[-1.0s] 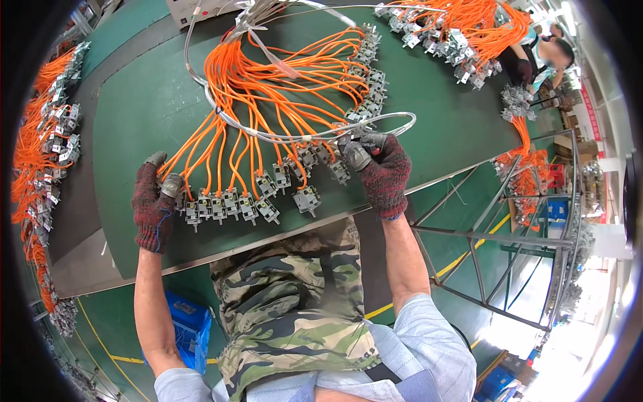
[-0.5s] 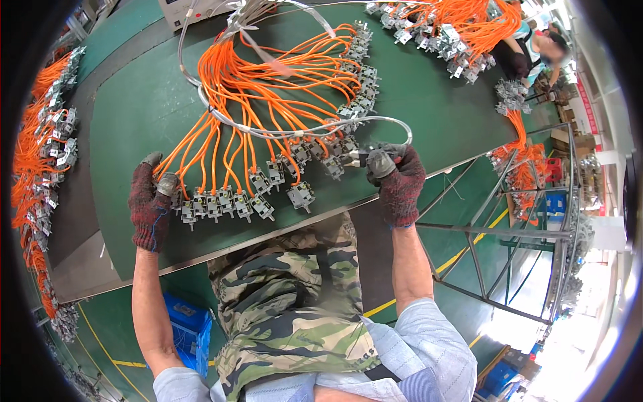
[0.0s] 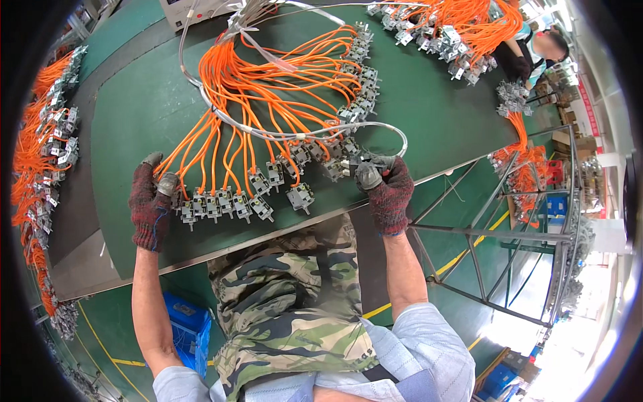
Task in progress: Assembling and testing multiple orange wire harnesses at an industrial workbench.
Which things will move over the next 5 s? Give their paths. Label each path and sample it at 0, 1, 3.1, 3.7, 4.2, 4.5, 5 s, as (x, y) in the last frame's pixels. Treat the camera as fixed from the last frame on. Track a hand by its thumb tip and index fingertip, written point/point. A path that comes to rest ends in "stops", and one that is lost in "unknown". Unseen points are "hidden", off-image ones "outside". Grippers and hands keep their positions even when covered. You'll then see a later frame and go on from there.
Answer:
test probe with grey cable: (370, 164) (341, 160) (328, 177) (333, 186) (291, 181) (288, 180) (294, 191)
right hand: (362, 165)/(370, 161) (323, 164)/(335, 150) (320, 183)/(331, 167) (339, 186)/(343, 173) (294, 197)/(293, 176) (291, 197)/(287, 177) (290, 207)/(293, 184)

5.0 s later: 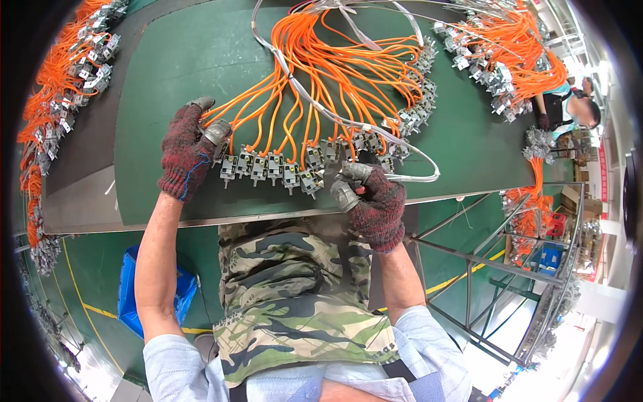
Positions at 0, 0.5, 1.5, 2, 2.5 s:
bundle of orange wire harnesses with metal switches: (320, 88) (319, 90) (362, 86) (360, 85) hidden
test probe with grey cable: (344, 175) (345, 175) (405, 160) (395, 157) (386, 164)
left hand: (218, 124)/(208, 102) (229, 187)/(207, 112) (315, 190)/(285, 128) (317, 189)/(284, 131) unknown
right hand: (336, 189)/(344, 168) (346, 183)/(351, 164) (407, 164)/(409, 152) (395, 160)/(397, 148) (387, 169)/(389, 157)

